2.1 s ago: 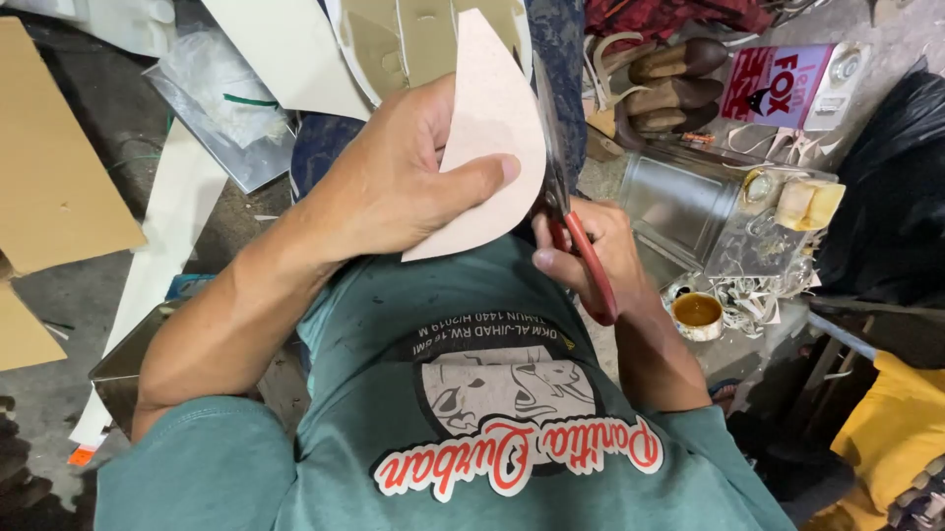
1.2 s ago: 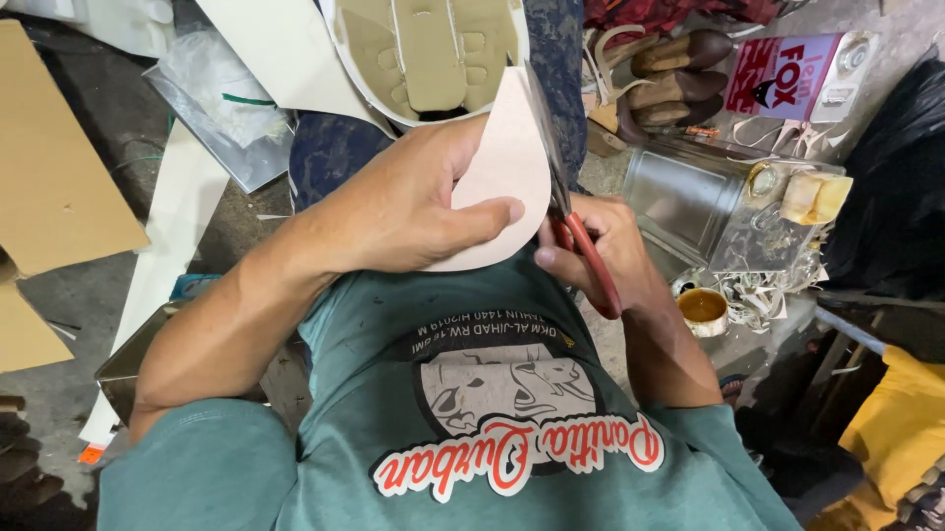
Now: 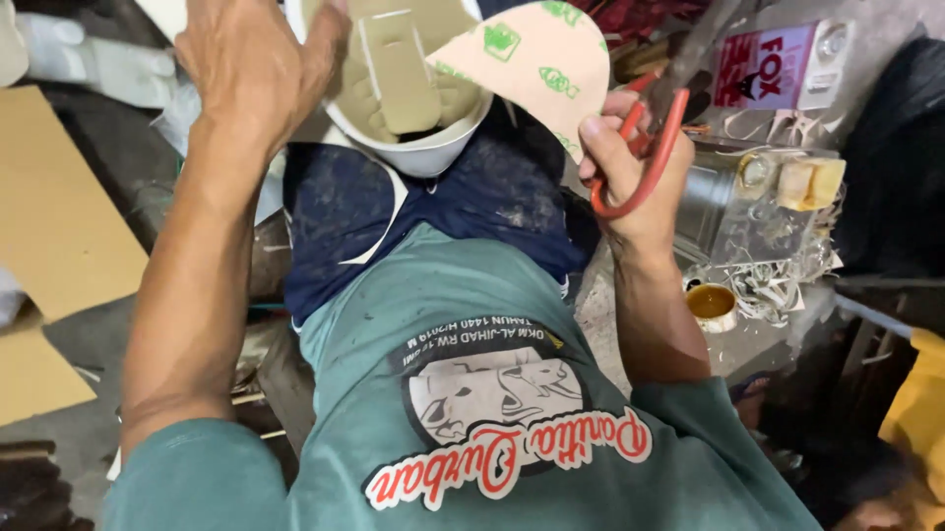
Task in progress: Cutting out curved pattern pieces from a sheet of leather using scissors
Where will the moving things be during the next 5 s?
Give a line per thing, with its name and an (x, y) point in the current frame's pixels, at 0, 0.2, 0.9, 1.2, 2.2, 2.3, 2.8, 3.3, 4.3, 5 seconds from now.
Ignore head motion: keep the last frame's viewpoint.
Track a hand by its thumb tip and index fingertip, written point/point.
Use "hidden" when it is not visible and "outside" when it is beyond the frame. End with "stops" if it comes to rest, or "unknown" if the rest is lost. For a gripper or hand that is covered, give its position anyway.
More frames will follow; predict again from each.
red-handled scissors: (660, 100) (681, 87) (613, 52) (599, 36) (621, 44) (697, 34) (607, 53) (604, 69) (727, 120) (690, 71)
pink curved template with green print: (534, 62) (550, 55) (494, 63) (492, 75) (505, 76) (500, 77) (494, 74) (498, 69) (676, 5) (633, 28)
white shoe upper with beige lining: (402, 77) (407, 73) (506, 118) (515, 68) (532, 68) (529, 77) (529, 82) (526, 103) (445, 223) outside
left hand: (330, 9)/outside (342, 19)/(311, 19) (444, 40)/(471, 60) (431, 22)/(467, 70) (480, 48)/(484, 65) (477, 48)/(480, 67) (460, 53)/(474, 64) (473, 50)/(487, 55) (353, 284)/(349, 174) (181, 9)/outside
right hand: (589, 119)/(591, 115) (602, 104)/(607, 105) (565, 71)/(577, 66) (553, 62)/(567, 66) (615, 97)/(601, 37) (681, 13)/(681, 0) (547, 83)/(591, 85) (547, 87)/(591, 83) (663, 114)/(674, 73) (626, 83)/(628, 85)

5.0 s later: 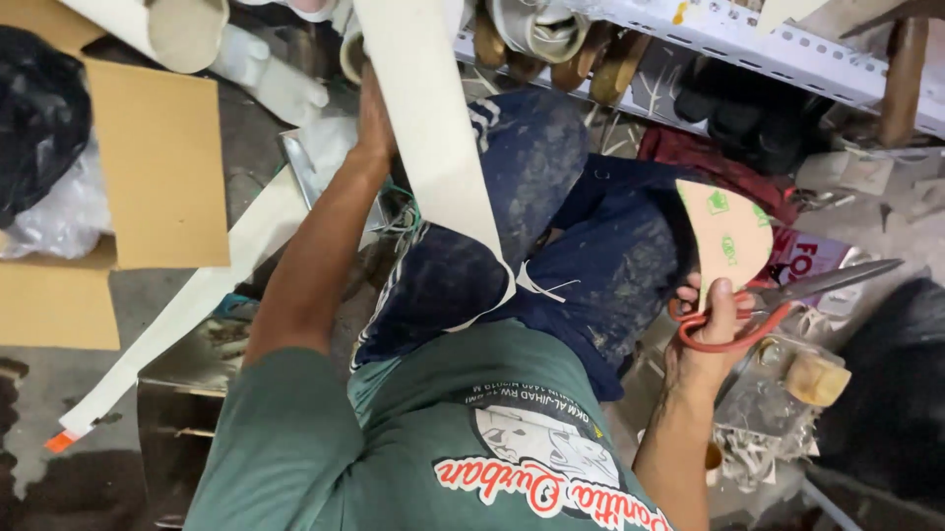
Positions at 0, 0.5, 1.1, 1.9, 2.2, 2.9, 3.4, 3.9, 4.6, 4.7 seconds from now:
red-handled scissors: (775, 296) (675, 310) (716, 296) (485, 240) (644, 246) (638, 280) (629, 279) (643, 293) (676, 302) (726, 331)
pink curved template with green print: (729, 236) (600, 302) (621, 304) (621, 304) (621, 304) (621, 304) (621, 304) (579, 280) (623, 289) (676, 281)
long cream leather strip: (431, 118) (431, 118) (431, 118) (445, 107) (537, 177) (559, 229) (551, 232) stops
left hand: (385, 89)/(390, 81) (412, 88)/(423, 80) (392, 63)/(424, 55) (371, 32)/(468, 28) (533, 222)/(536, 190) (553, 244)/(556, 238) (552, 253)/(550, 228) (546, 265)/(548, 250) (539, 264)/(546, 243) (541, 265)/(550, 241)
right hand: (722, 283)/(720, 283) (639, 321)/(650, 332) (665, 301)/(684, 297) (506, 249)/(506, 238) (564, 276)/(572, 233) (580, 300)/(587, 305) (567, 304)/(587, 314) (587, 306)/(600, 299) (663, 314)/(661, 315) (685, 322)/(700, 336)

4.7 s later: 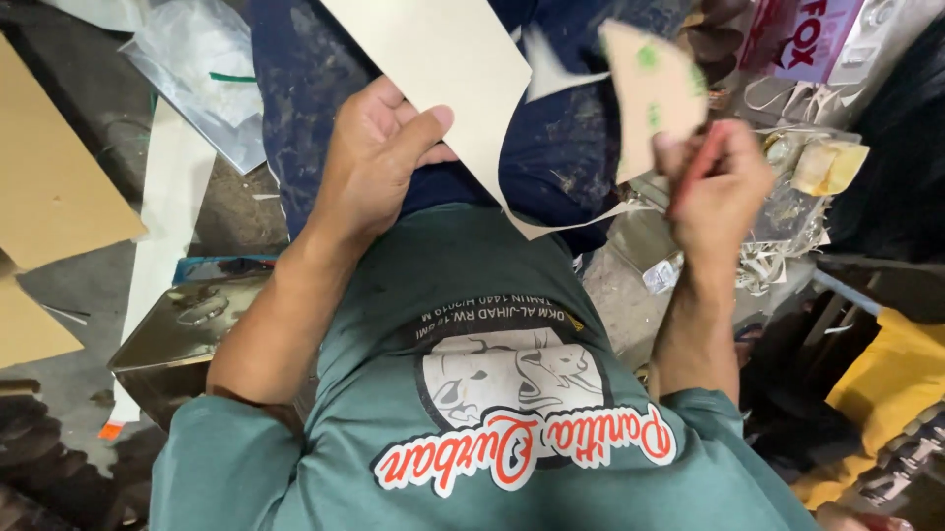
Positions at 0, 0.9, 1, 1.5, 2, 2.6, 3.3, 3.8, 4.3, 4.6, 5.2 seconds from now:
red-handled scissors: (716, 133) (531, 51) (528, 53) (524, 48) (570, 55) (546, 64) (550, 44) (708, 231) (671, 138) (674, 138) (661, 138)
pink curved template with green print: (654, 91) (466, 64) (465, 69) (464, 70) (457, 65) (441, 69) (460, 86) outside outside outside outside
long cream leather strip: (443, 62) (382, 38) (379, 37) (389, 11) (373, 9) (384, 11) (402, 7) outside outside outside outside
left hand: (445, 111)/(454, 73) (433, 113)/(455, 75) (433, 113)/(457, 73) (450, 89)/(464, 73) (466, 98)/(475, 77) (470, 105)/(475, 85) (457, 86)/(472, 71) outside outside outside outside
right hand: (664, 137)/(684, 149) (483, 90)/(512, 86) (479, 94)/(513, 94) (484, 81)/(508, 75) (503, 82)/(532, 77) (491, 93)/(530, 91) (490, 94)/(528, 92) (640, 263)/(637, 262) (619, 193)/(625, 175) (625, 194)/(627, 172) (613, 185)/(618, 187)

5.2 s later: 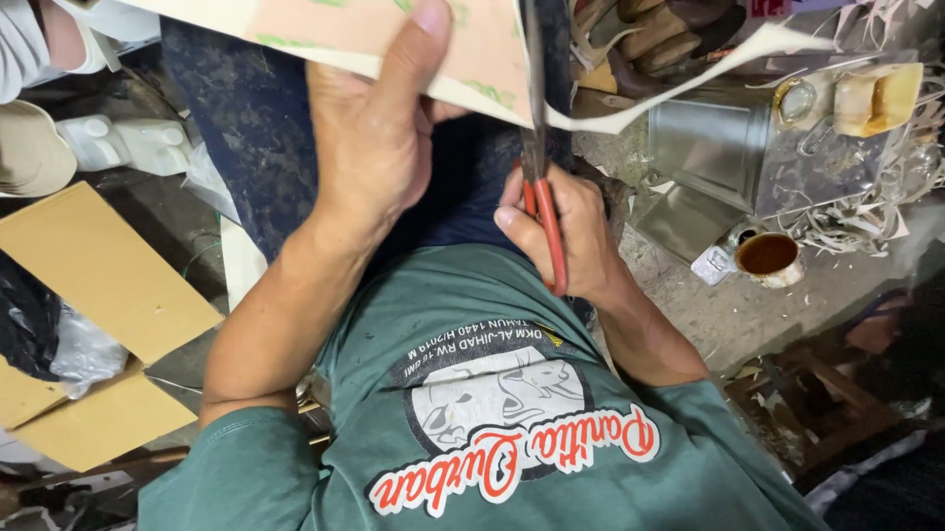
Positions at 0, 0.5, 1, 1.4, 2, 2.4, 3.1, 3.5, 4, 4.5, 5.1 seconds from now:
red-handled scissors: (536, 156) (530, 162) (514, 167) (485, 174) (417, 192) (402, 199) (366, 214) (342, 224) (344, 223) (339, 225) (328, 230)
pink curved template with green print: (421, 32) (407, 53) (391, 78) (365, 108) (292, 161) (262, 180) (256, 212) (255, 228) (255, 239) (269, 236) (257, 250)
long cream leather strip: (214, 12) (230, 35) (237, 49) (237, 77) (242, 110) (249, 114) (246, 134) (240, 144) (240, 156) (248, 153) (233, 161)
left hand: (438, 15)/(434, 13) (430, 50)/(425, 33) (420, 87)/(419, 93) (390, 125)/(382, 96) (319, 176)/(312, 142) (282, 200)/(293, 180) (271, 232)/(280, 210) (268, 250)/(279, 228) (271, 261)/(276, 240) (280, 260)/(284, 256) (267, 275)/(278, 261)
right hand: (501, 212)/(512, 212) (492, 216)/(507, 218) (482, 213)/(494, 216) (459, 223)/(496, 227) (405, 243)/(442, 254) (400, 254)/(416, 260) (357, 269)/(378, 260) (338, 277)/(378, 270) (348, 276)/(378, 266) (352, 277)/(370, 268) (337, 281)/(367, 269)

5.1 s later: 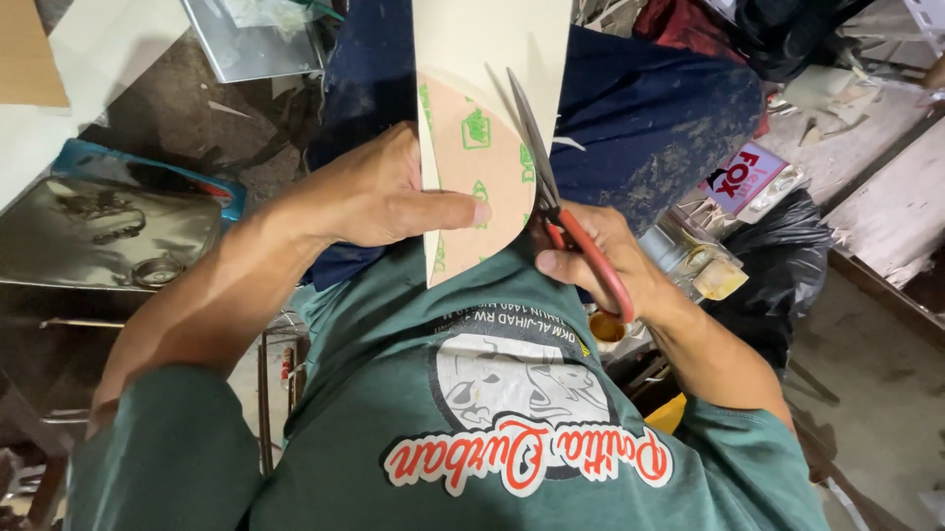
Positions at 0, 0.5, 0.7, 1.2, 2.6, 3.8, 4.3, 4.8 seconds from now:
red-handled scissors: (549, 202) (545, 188) (545, 184) (533, 167) (553, 149) (752, 280) (737, 271) (646, 274)
pink curved template with green print: (475, 174) (467, 170) (462, 169) (452, 164) (463, 169) (625, 300) (615, 306) (666, 224)
long cream leather strip: (490, 38) (486, 28) (485, 24) (477, 19) (486, 23) stops
left hand: (479, 213)/(491, 202) (474, 210)/(498, 185) (465, 212)/(483, 195) (456, 207)/(471, 189) (469, 218)/(496, 175) (608, 328)/(587, 323) (598, 332)/(581, 328) (686, 226)/(666, 217)
right hand: (536, 261)/(563, 264) (536, 249)/(540, 242) (540, 247)/(567, 250) (535, 227)/(580, 222) (555, 206)/(621, 196) (689, 271)/(688, 266) (675, 276)/(672, 267) (610, 319)/(602, 299)

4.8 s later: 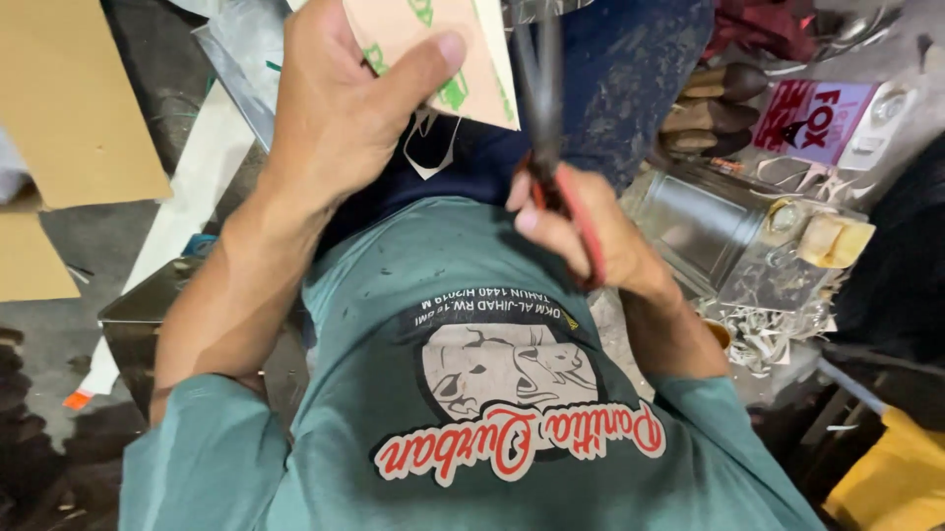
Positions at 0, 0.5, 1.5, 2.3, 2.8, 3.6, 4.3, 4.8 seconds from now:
red-handled scissors: (545, 159) (543, 179) (550, 186) (557, 188) (555, 190) (567, 189) (573, 188) (578, 180)
pink curved template with green print: (436, 44) (462, 59) (467, 71) (478, 85) (478, 87) (501, 106) (510, 113) (522, 125)
left hand: (454, 39)/(434, 39) (463, 24)/(432, 43) (488, 48)/(472, 51) (502, 81)/(478, 95) (505, 94)/(479, 95) (526, 131)/(508, 115) (537, 146)/(516, 70) (546, 165)/(530, 96)
right hand: (519, 216)/(518, 204) (520, 233)/(520, 222) (521, 228)/(539, 238) (520, 226)/(538, 238) (521, 222)/(542, 238) (526, 213)/(524, 198) (530, 211)/(537, 211) (526, 215)/(545, 215)

